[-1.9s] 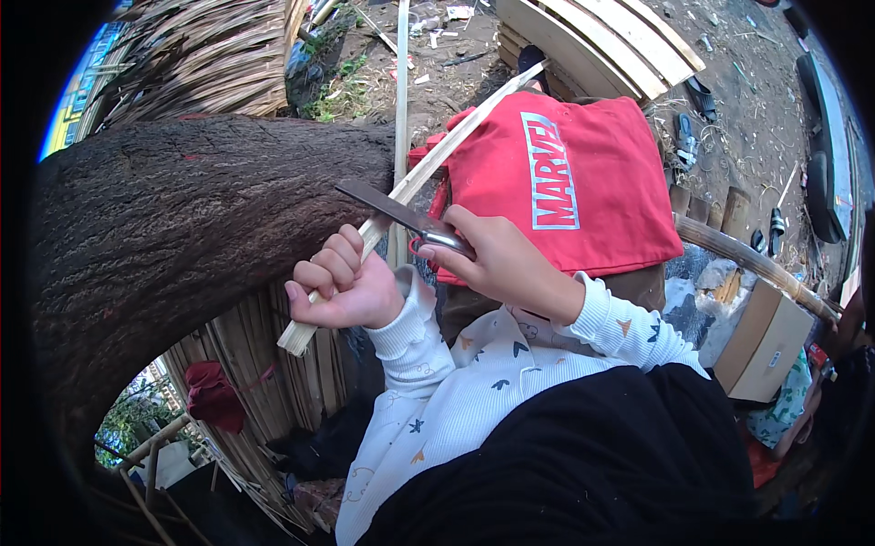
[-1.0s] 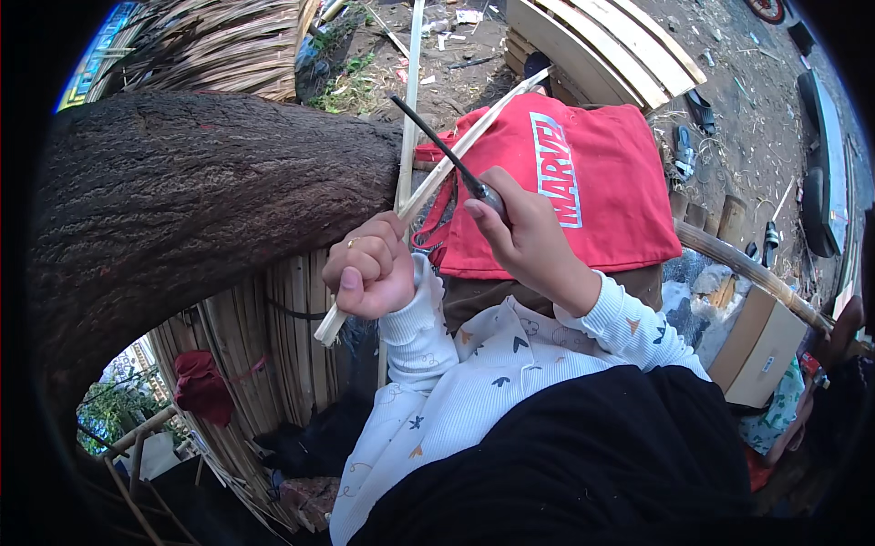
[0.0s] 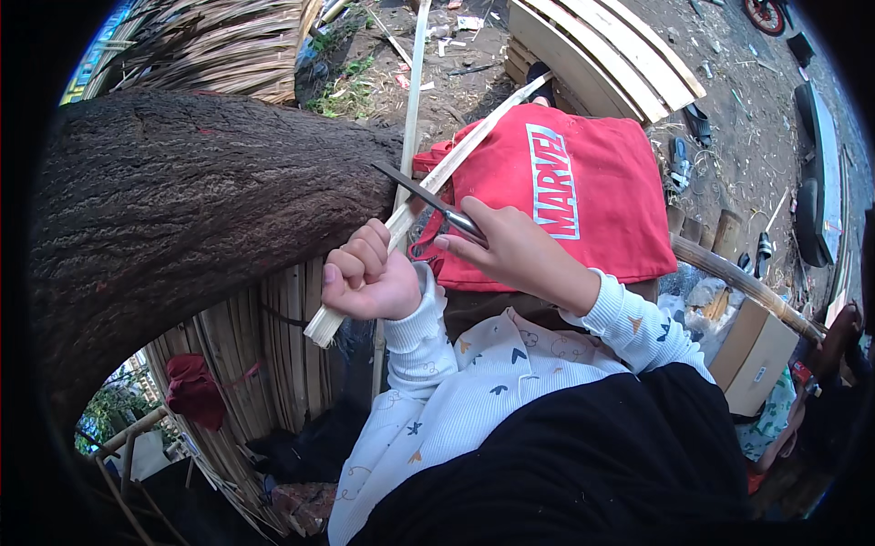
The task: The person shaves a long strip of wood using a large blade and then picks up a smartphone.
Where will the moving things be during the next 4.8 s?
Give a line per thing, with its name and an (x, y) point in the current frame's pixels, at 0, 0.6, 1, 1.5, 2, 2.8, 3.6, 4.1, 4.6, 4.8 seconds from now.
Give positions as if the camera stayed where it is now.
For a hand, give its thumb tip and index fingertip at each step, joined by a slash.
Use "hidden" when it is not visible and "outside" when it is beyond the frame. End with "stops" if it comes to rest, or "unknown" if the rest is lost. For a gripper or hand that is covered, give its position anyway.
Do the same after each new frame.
long pale wood strip: (437, 177) (436, 177) (431, 181) (429, 182) (393, 208) hidden (345, 194) (365, 205) (413, 164) (410, 168)
large metal blade: (437, 203) (419, 211) (415, 211) (425, 204) (425, 206) (455, 191) (473, 202) (483, 204) (475, 218) (472, 218)
left hand: (328, 260)/(358, 278) (322, 244)/(353, 268) (326, 246)/(353, 270) (317, 255)/(347, 275) (246, 311)/(280, 330) unknown
right hand: (450, 232)/(477, 226) (442, 226)/(466, 223) (440, 220)/(465, 219) (441, 217)/(467, 218) (442, 215)/(469, 217) (475, 210)/(503, 217) (497, 219)/(520, 225) (506, 220)/(528, 230) (491, 233)/(510, 239) (488, 234)/(509, 239)

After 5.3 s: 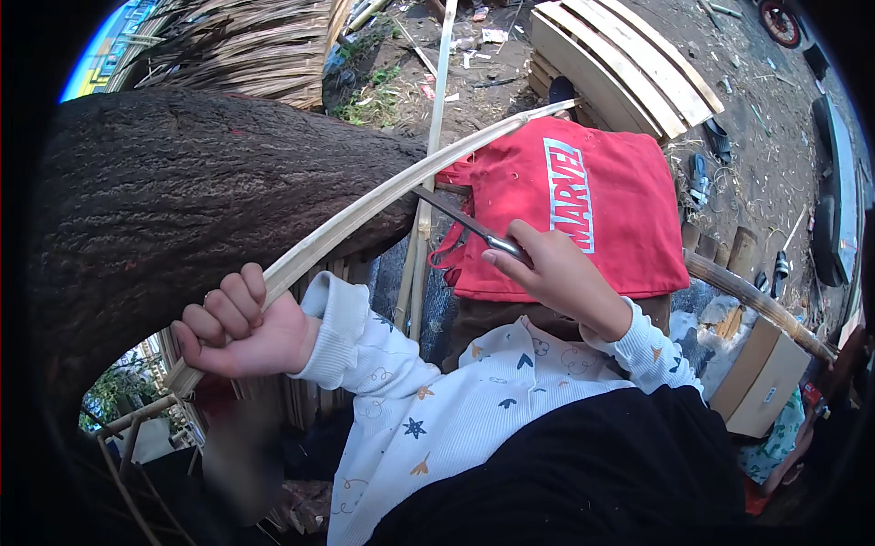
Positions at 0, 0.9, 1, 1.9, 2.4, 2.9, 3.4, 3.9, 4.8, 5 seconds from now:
long pale wood strip: (372, 203) (382, 229) (382, 227) (364, 227) (360, 242) (363, 238) (364, 233) (365, 229) (382, 214) (384, 210)
large metal blade: (474, 227) (374, 265) (381, 258) (430, 183) (400, 239) (422, 221) (445, 192) (465, 177) (491, 172) (463, 193)
left hand: (172, 315)/(225, 338) (210, 392)/(262, 379) (213, 390)/(264, 377) (190, 343)/(244, 360) (202, 348)/(254, 360) (204, 357)/(258, 365) unknown
right hand: (491, 257)/(516, 250) (410, 285)/(445, 273) (406, 285)/(440, 272) (437, 207)/(474, 210) (422, 256)/(461, 253) (443, 234)/(479, 232) (467, 206)/(502, 213) (478, 190)/(509, 202) (502, 185)/(528, 206) (478, 210)/(509, 225)

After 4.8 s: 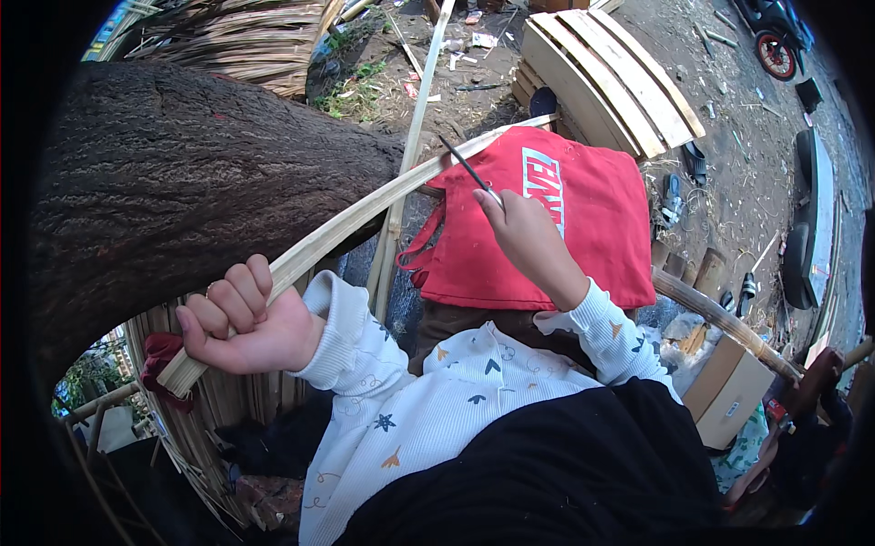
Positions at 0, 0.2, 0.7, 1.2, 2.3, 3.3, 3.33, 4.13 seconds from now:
large metal blade: (474, 176) (444, 194) (459, 183) (493, 155) (350, 257) (421, 144) (432, 148) (373, 224)
left hand: (179, 298)/(229, 328) (173, 292)/(224, 326) (178, 298)/(230, 328) (182, 295)/(231, 327) (182, 318)/(238, 341) (192, 319)/(244, 339) (193, 321)/(244, 341) (197, 300)/(246, 331)
right hand: (484, 190)/(507, 214) (458, 213)/(486, 231) (469, 194)/(497, 211) (492, 165)/(516, 183) (370, 287)/(415, 273) (409, 223)/(435, 231) (411, 226)/(436, 231) (385, 259)/(428, 253)

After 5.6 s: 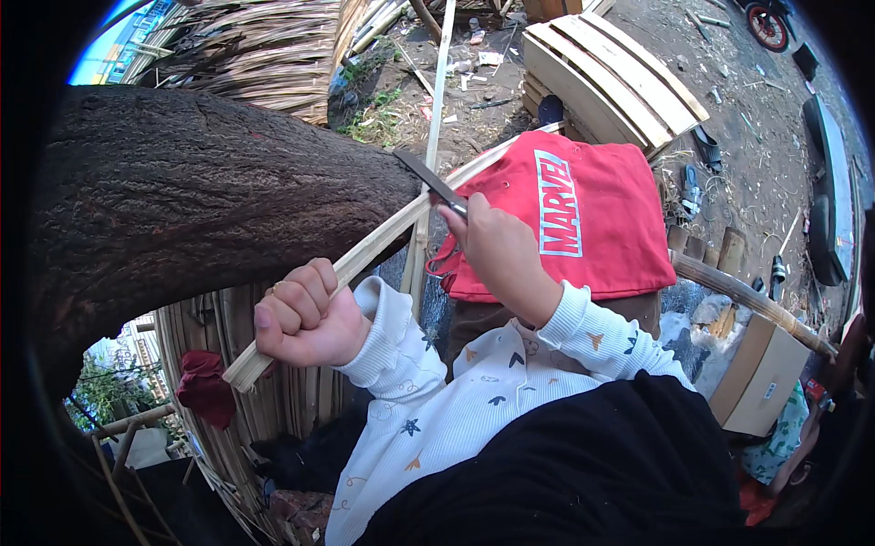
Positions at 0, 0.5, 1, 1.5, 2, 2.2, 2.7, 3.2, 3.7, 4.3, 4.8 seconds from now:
long pale wood strip: (402, 221) (399, 204) (382, 213) (386, 207) (383, 217) (389, 218) (388, 221) (385, 228) (393, 220) (387, 220) (383, 221)
large metal blade: (440, 187) (489, 169) (469, 203) (486, 202) (460, 207) (401, 264) (422, 231) (432, 227) (426, 230) (372, 260) (403, 227)
left hand: (253, 300)/(292, 326) (227, 272)/(269, 306) (239, 362)/(271, 312) (250, 364)/(208, 332) (229, 351)/(252, 325) (240, 364)/(273, 341) (244, 349)/(291, 332) (250, 361)/(298, 342) (228, 351)/(277, 334) (224, 352)/(275, 334) (225, 339)/(274, 323)
right hand: (446, 212)/(479, 219) (491, 186)/(515, 203) (473, 219)/(497, 233) (493, 213)/(513, 238) (475, 226)/(501, 245) (430, 283)/(459, 272) (435, 259)/(460, 259) (442, 251)/(474, 249) (440, 247)/(468, 251) (394, 295)/(413, 267) (420, 257)/(439, 243)

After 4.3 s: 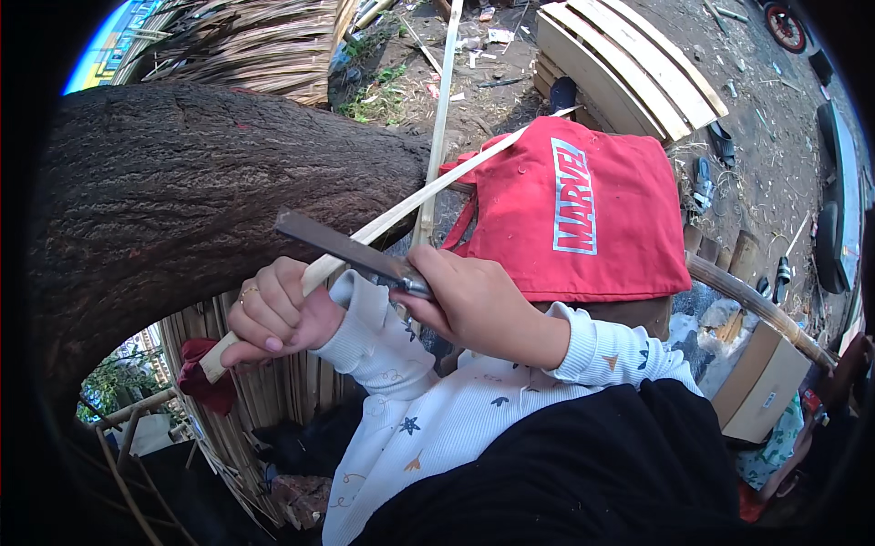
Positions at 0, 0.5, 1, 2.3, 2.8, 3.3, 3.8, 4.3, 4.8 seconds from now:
long pale wood strip: (391, 217) (387, 218) (386, 223) stops
large metal blade: (375, 261) (408, 220) (393, 251) (395, 247) (395, 243) (396, 240) (410, 229) (397, 239) (393, 242)
left hand: (221, 364)/(273, 343) (221, 350)/(272, 330) (240, 387)/(281, 346) (243, 396)/(287, 349) (244, 392)/(287, 346) (245, 388)/(290, 344) (244, 385)/(288, 336) (245, 391)/(291, 342) (245, 395)/(288, 348)
right hand: (399, 299)/(419, 269) (427, 253)/(447, 239) (409, 290)/(434, 275) (418, 276)/(447, 263) (420, 271)/(447, 257) (422, 271)/(445, 255) (430, 261)/(455, 252) (420, 269)/(448, 261) (419, 270)/(446, 257)

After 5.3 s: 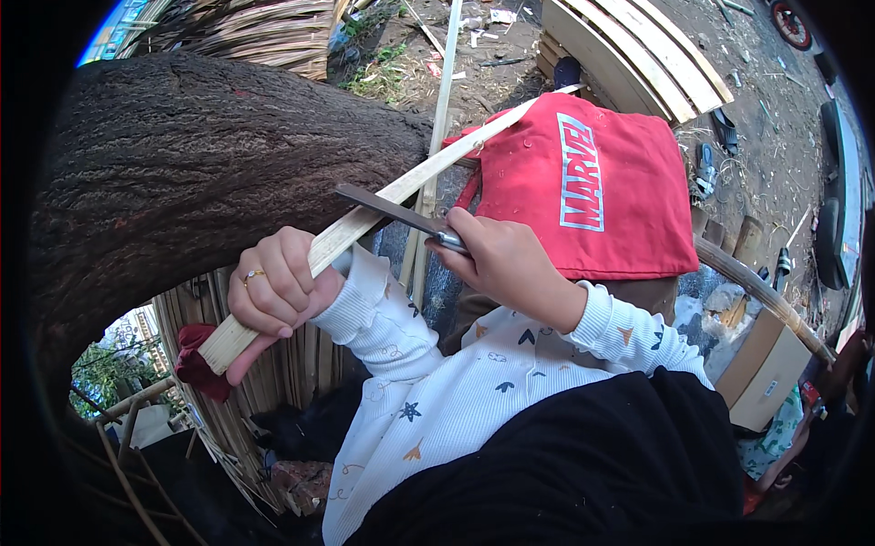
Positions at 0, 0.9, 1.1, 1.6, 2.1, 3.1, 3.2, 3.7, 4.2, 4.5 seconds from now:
long pale wood strip: (391, 197) (399, 191) (398, 195) (401, 202) (408, 182) (385, 198) (392, 201) (404, 187) (403, 187) (384, 198)
large metal blade: (414, 220) (418, 222) (427, 214) (544, 152) (426, 206) (397, 218) (456, 158) (422, 195) (465, 158) (415, 207)
left hand: (234, 377)/(282, 323) (235, 376)/(284, 325) (239, 374)/(284, 324) (242, 376)/(290, 322) (238, 369)/(283, 322) (223, 356)/(275, 303) (231, 361)/(281, 309) (242, 362)/(281, 322) (245, 374)/(284, 328) (238, 372)/(280, 325)
right hand: (441, 244)/(467, 231) (447, 244)/(471, 233) (443, 240)/(469, 228) (539, 163)/(553, 179) (446, 232)/(468, 224) (425, 249)/(450, 231) (473, 189)/(496, 186) (447, 225)/(469, 212) (479, 195)/(498, 185) (447, 244)/(462, 224)

